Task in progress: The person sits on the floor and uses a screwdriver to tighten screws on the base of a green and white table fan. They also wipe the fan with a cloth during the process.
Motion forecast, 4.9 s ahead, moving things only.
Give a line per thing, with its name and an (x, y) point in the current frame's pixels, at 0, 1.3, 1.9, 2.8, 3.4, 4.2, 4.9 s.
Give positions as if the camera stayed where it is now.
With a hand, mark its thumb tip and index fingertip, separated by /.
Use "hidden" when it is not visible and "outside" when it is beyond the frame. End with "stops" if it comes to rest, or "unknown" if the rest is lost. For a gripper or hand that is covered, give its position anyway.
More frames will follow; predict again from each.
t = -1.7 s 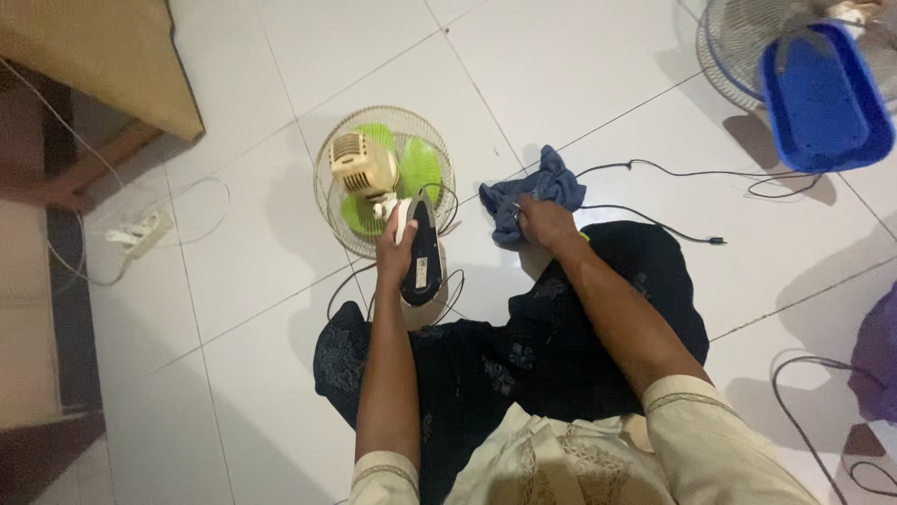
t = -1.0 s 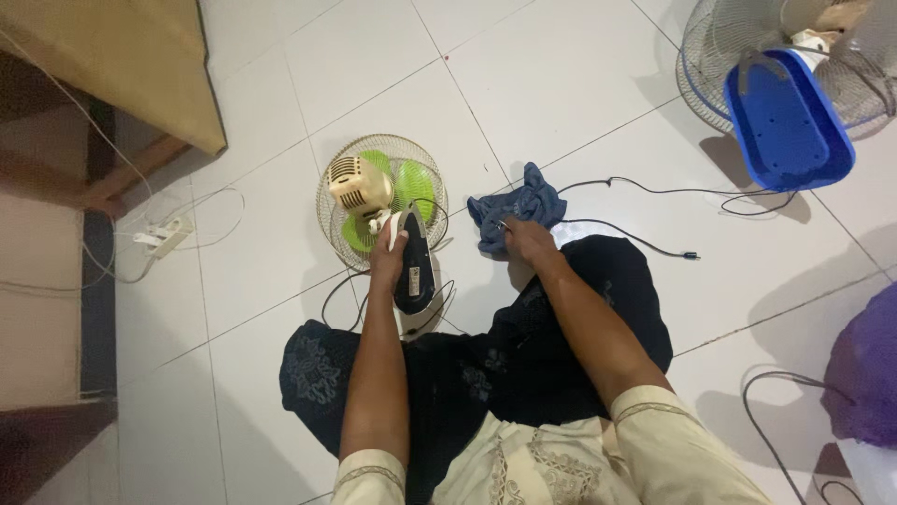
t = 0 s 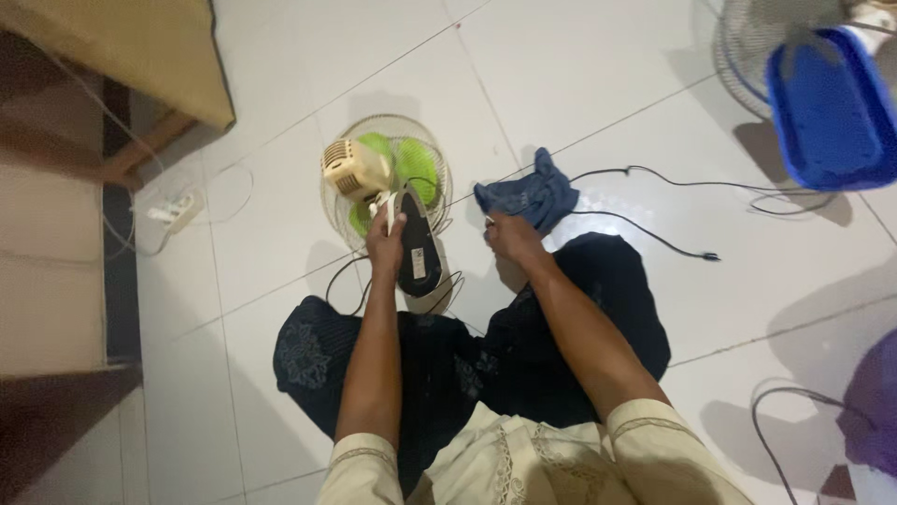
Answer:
green and white table fan: (388, 194) (372, 171) (377, 165) stops
curved grey metal bracket: (489, 220) (438, 170) (425, 181) (416, 187) stops
right hand: (488, 228)/(487, 222) (440, 170)/(447, 159) (435, 184)/(436, 173) (423, 188)/(421, 180) stops

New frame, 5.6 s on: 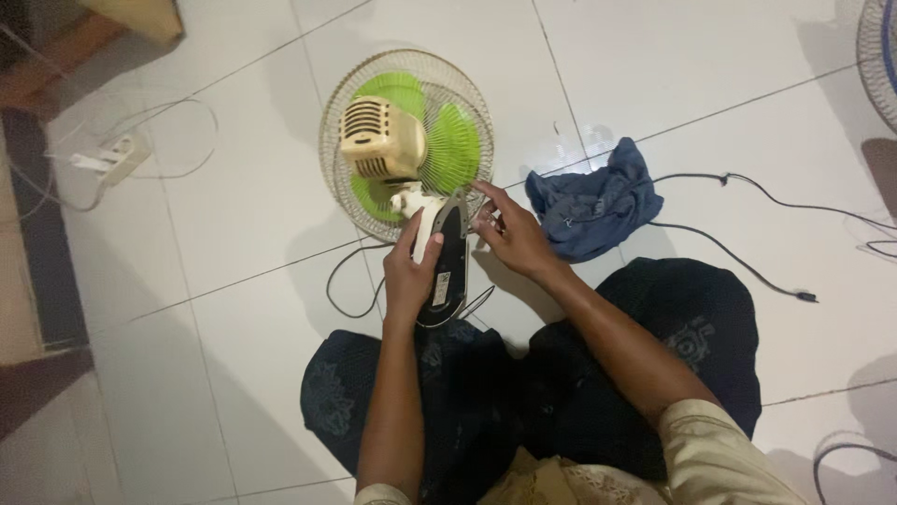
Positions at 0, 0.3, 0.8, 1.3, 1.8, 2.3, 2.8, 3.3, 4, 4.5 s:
green-handled screwdriver: hidden hidden hidden hidden (786, 97) (829, 157) (805, 180) (818, 139) (522, 224) (490, 239)
right hand: (475, 228)/(475, 180) (468, 248)/(470, 190) (465, 244)/(462, 193) (476, 236)/(477, 197) (870, 82)/(872, 76) outside/(891, 123) (872, 151)/(836, 147) outside (496, 228)/(497, 198) (461, 247)/(472, 190)

